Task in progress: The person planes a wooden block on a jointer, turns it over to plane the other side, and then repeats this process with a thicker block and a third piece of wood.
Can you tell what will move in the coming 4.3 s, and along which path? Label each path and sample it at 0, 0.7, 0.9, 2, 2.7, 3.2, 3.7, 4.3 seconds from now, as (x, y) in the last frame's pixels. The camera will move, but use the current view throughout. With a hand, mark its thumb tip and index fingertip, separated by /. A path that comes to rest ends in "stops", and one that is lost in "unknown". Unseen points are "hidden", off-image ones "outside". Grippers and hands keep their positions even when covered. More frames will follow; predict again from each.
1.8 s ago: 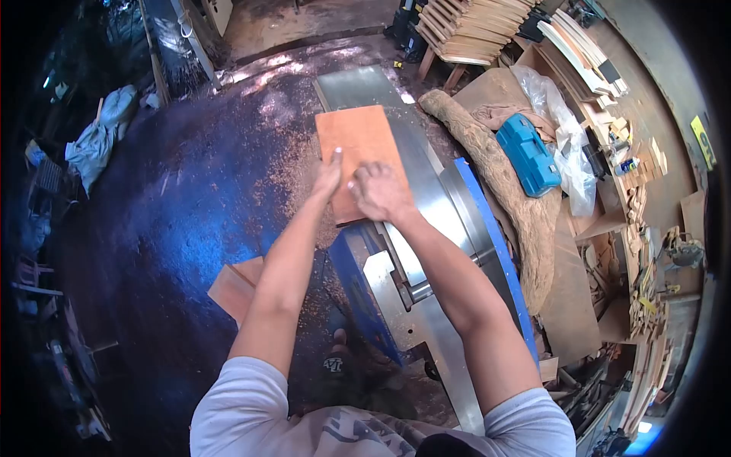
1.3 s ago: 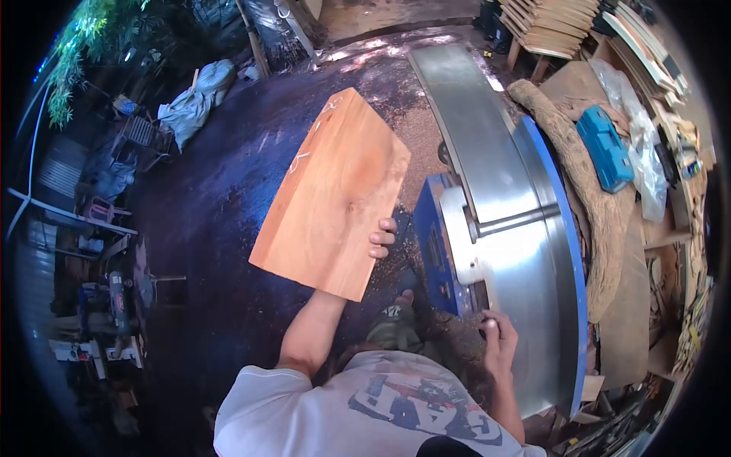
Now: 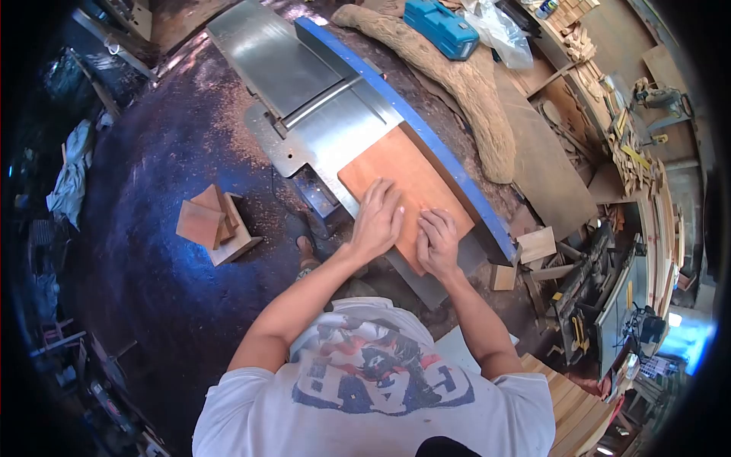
thick reddish wooden block: (405, 197) (359, 142) (352, 135) (328, 109) (303, 83) (290, 70) (263, 46) (149, 147)
left hand: (400, 210)/(398, 187) (376, 123)/(361, 101) (369, 115)/(354, 94) (345, 90)/(333, 71) (317, 64)/(308, 49) (304, 51)/(296, 38) (247, 43)/(228, 49) (158, 159)/(188, 143)
right hand: (421, 232)/(421, 221) (377, 180)/(371, 165) (369, 171)/(363, 156) (339, 137)/(333, 122) (301, 101)/(301, 88) (282, 85)/(287, 74) (251, 60)/(259, 52) (309, 182)/(309, 177)

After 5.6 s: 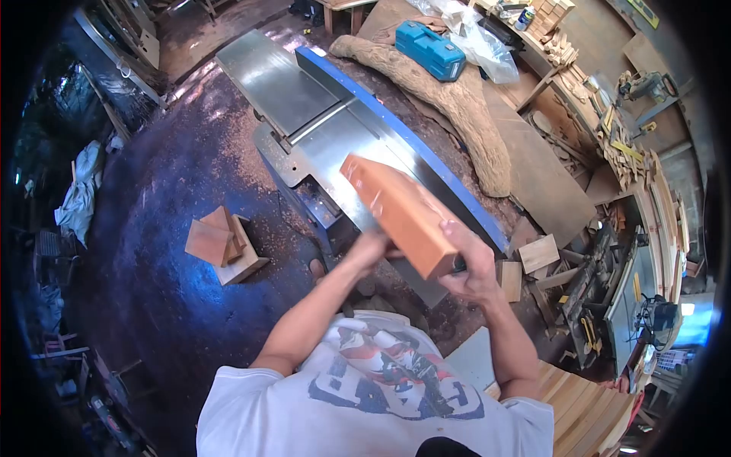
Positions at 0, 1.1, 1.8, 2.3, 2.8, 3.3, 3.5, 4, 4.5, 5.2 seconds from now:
thick reddish wooden block: (400, 215) (369, 167) (339, 139) (323, 123) (312, 110) (299, 98) (295, 94) (278, 79) (235, 105) (312, 188)
left hand: (393, 227)/(403, 228) (384, 158)/(375, 140) (356, 128)/(342, 110) (337, 110)/(327, 96) (322, 96)/(316, 86) (307, 82)/(303, 75) (303, 79)/(299, 72) (277, 64)/(267, 55) (210, 102)/(219, 114) (328, 188)/(370, 197)
right hand: (441, 263)/(447, 232) (377, 209)/(376, 189) (349, 167)/(344, 154) (329, 149)/(326, 136) (312, 134)/(312, 120) (296, 118)/(297, 105) (292, 114)/(293, 101) (273, 97)/(278, 85) (216, 100)/(215, 92) (360, 274)/(376, 219)

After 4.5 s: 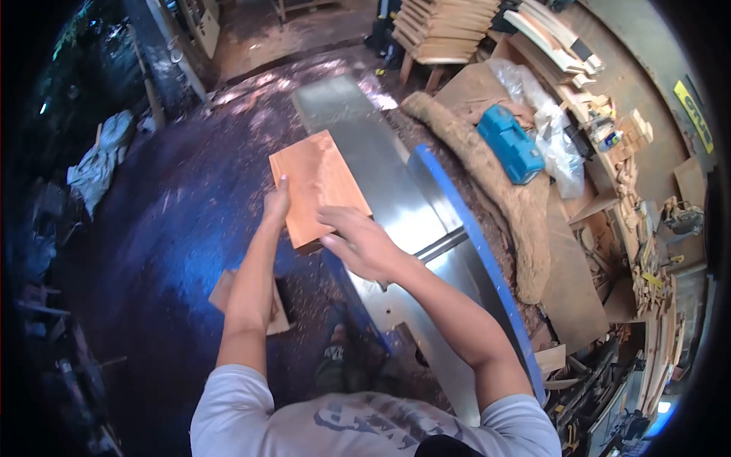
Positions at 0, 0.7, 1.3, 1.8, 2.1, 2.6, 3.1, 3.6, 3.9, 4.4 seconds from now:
thick reddish wooden block: (319, 190) (434, 383) (444, 406) (425, 402) (485, 406) (509, 395) (503, 396) (470, 399) (478, 403) (469, 404)
left hand: (287, 177)/(293, 190) (447, 383)/(474, 385) (462, 402)/(490, 409) (445, 399)/(471, 402) (452, 388)/(450, 378) (490, 410)/(481, 380) (484, 409)/(471, 378) (450, 405)/(436, 382) (457, 411)/(445, 387) (449, 417)/(433, 391)
right hand: (328, 240)/(323, 217) outside/(491, 431) outside/(489, 440) outside/(482, 440) (530, 430)/(514, 401) (527, 415)/(536, 384) (522, 410)/(526, 384) (507, 389)/(489, 385) (527, 393)/(504, 384) (503, 406)/(493, 387)

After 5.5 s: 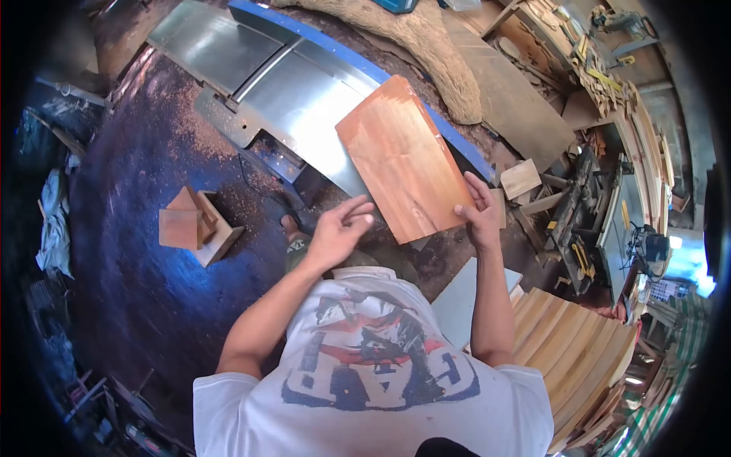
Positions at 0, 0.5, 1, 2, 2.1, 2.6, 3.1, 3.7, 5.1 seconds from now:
thick reddish wooden block: (404, 160) (403, 160) (401, 161) (365, 137) (360, 135) (324, 107) (297, 91) (293, 87) (257, 63)
left hand: (368, 217)/(363, 197) (330, 223)/(326, 208) (334, 220)/(332, 204) (349, 169)/(325, 142) (370, 159)/(352, 131) (340, 99)/(315, 73) (313, 77)/(288, 58) (307, 72)/(283, 55) (269, 50)/(251, 36)
right hand: (455, 209)/(464, 175) (458, 205)/(464, 170) (458, 205)/(464, 171) (380, 205)/(376, 183) (377, 199)/(374, 173) (348, 148)/(339, 130) (318, 125)/(308, 111) (314, 119)/(302, 107) (265, 84)/(258, 73)

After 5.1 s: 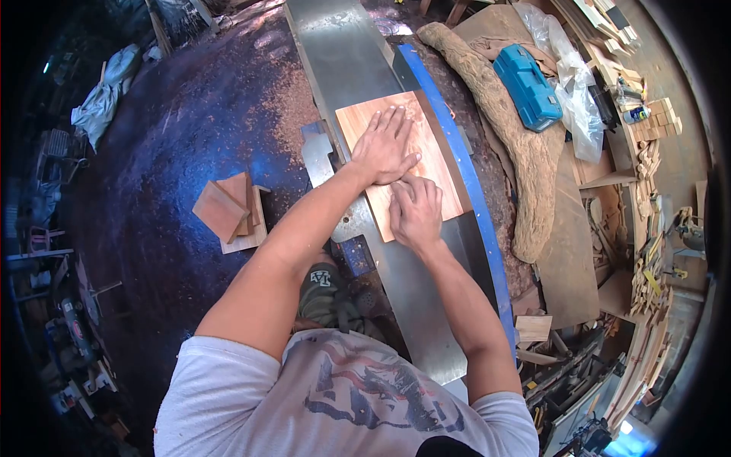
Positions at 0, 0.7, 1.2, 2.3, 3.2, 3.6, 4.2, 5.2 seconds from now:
thick reddish wooden block: (399, 163) (387, 133) (377, 112) (263, 122) (280, 367) (433, 374) (476, 372) (460, 365)
left hand: (418, 153)/(407, 115) (405, 120)/(394, 87) (396, 99)/(384, 70) (230, 120)/(253, 129) (319, 368)/(377, 391) (381, 359)/(396, 324) (421, 398)/(424, 342) (425, 407)/(422, 349)
right hand: (395, 199)/(395, 183) (377, 161)/(380, 148) (363, 138)/(370, 127) (321, 258)/(321, 238) (418, 387)/(421, 377) (456, 447)/(478, 388) (454, 419)/(491, 379) (445, 422)/(492, 390)

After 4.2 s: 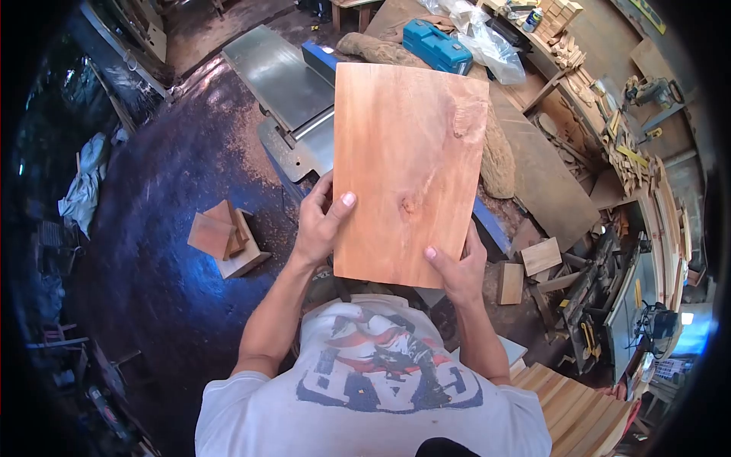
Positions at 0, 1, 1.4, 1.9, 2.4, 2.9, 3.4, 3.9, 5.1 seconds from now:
thick reddish wooden block: (405, 174) (384, 170) (408, 262) (413, 267) (419, 267) (435, 184) (409, 150) (370, 110) (294, 49)
left hand: (353, 193)/(349, 169) (369, 215)/(354, 181) (374, 232)/(371, 211) (378, 245)/(378, 217) (382, 259)/(381, 217) (463, 218)/(452, 211) (444, 166)/(422, 166) (403, 127)/(374, 126) (307, 46)/(307, 57)
right hand: (425, 248)/(449, 205) (420, 258)/(451, 209) (439, 249)/(448, 228) (443, 257)/(448, 235) (453, 255)/(451, 237) (451, 212)/(473, 202) (447, 193)/(452, 147) (406, 140)/(397, 102) (306, 57)/(308, 36)

